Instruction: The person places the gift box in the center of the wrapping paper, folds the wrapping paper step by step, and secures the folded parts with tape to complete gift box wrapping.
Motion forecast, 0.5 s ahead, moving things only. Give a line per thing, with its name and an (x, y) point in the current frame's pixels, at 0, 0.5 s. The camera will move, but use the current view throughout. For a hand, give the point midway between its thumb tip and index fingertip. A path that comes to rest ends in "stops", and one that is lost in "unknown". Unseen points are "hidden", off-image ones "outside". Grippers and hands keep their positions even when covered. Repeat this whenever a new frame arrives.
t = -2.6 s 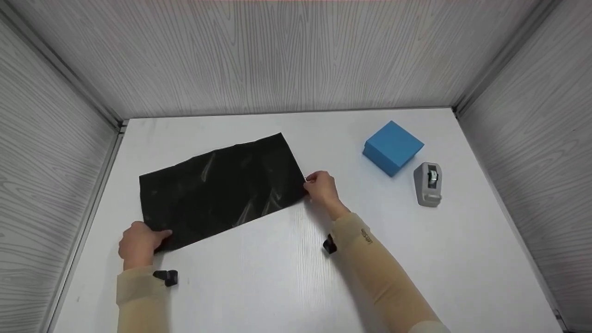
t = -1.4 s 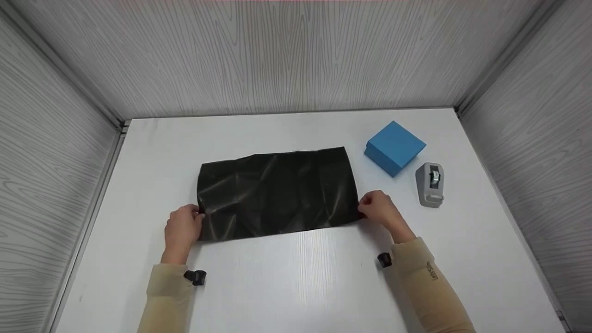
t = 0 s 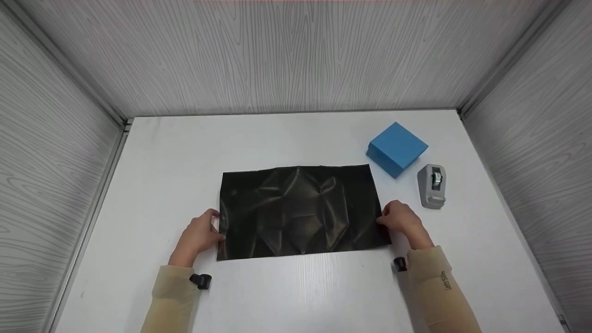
left hand: (217, 221) (235, 210)
right hand: (378, 216) (358, 195)

